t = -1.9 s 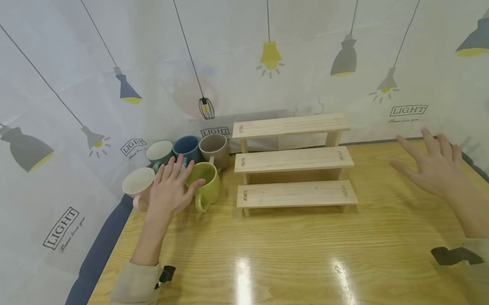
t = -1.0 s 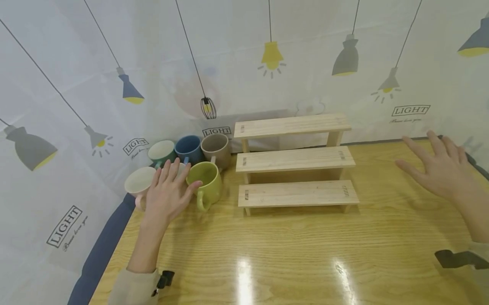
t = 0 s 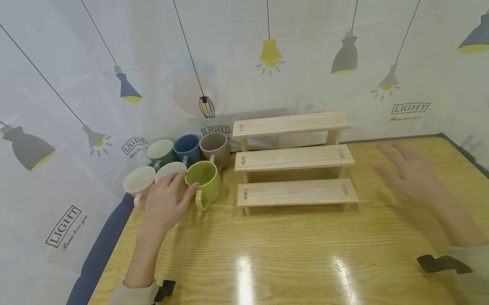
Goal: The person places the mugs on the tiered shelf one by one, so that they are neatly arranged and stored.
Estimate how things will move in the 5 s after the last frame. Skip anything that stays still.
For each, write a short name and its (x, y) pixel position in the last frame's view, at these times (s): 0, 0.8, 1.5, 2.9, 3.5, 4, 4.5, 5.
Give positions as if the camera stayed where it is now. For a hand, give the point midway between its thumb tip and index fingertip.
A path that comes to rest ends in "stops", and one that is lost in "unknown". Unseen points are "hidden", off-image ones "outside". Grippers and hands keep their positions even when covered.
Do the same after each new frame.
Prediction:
lime green mug: (204, 181) (204, 181) (204, 181) (203, 180) (203, 181) (207, 181) (204, 174) (212, 158)
left hand: (195, 177) (198, 193) (208, 200) (211, 198) (202, 195) (199, 194) (193, 189) (200, 175)
right hand: (371, 154) (351, 161) (340, 173) (337, 179) stops

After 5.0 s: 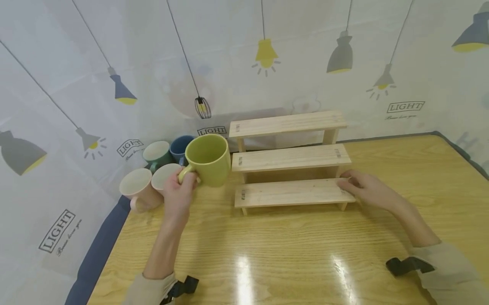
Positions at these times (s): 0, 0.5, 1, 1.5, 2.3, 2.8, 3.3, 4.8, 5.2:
lime green mug: (209, 159) (229, 142) (253, 126) (278, 112) (311, 100) (319, 100) (320, 100) (324, 96) (324, 96)
left hand: (197, 177) (214, 160) (233, 143) (256, 127) (286, 110) (294, 109) (293, 106) (298, 98) (298, 98)

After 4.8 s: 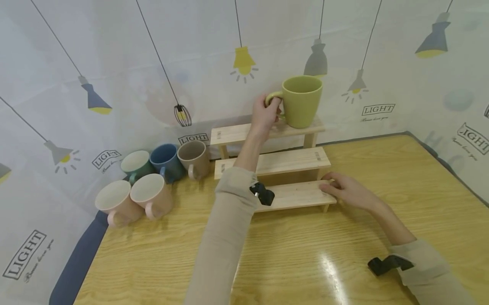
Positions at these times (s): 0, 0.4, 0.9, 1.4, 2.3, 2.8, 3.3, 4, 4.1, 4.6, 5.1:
taupe mug: (194, 158) (194, 158) (194, 158) (194, 158) (194, 158) (194, 158) (194, 158) (186, 162) (187, 163) (187, 167) (182, 161)
left hand: (277, 104) (278, 103) (263, 104) (244, 115) (208, 145) (193, 164) (188, 171) (200, 172) (199, 173) (194, 174) (189, 170)

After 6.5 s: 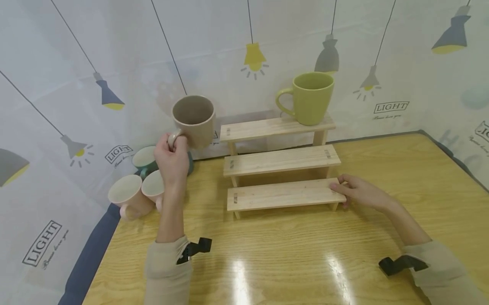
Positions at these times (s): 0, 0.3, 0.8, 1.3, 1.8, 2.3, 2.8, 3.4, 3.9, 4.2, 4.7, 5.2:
taupe mug: (194, 121) (207, 113) (229, 106) (245, 109) (243, 109) (244, 108) (247, 107) (252, 107) stops
left hand: (183, 145) (193, 135) (212, 124) (226, 121) (225, 117) (224, 112) (227, 111) (232, 110) (233, 109) (234, 110) (220, 117) (217, 135)

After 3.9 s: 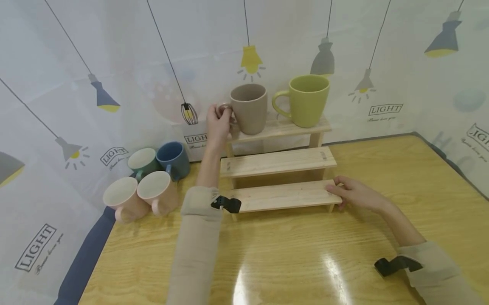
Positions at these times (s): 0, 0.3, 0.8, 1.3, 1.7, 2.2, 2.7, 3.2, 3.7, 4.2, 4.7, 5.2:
left hand: (229, 110) (230, 112) (217, 119) (213, 137) (207, 149) (187, 164) (167, 177) (155, 194) (160, 203) (168, 206) (163, 204) (155, 203)

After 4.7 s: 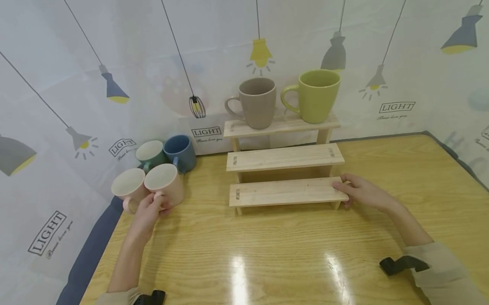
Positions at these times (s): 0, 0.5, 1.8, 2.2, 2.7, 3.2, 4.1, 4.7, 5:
pink mug with white interior: (164, 185) (165, 185) (179, 174) (198, 168) (229, 159) (256, 152) (297, 146) (313, 142) (318, 140)
left hand: (169, 196) (162, 195) (166, 185) (183, 178) (210, 168) (235, 160) (273, 152) (286, 147) (290, 145)

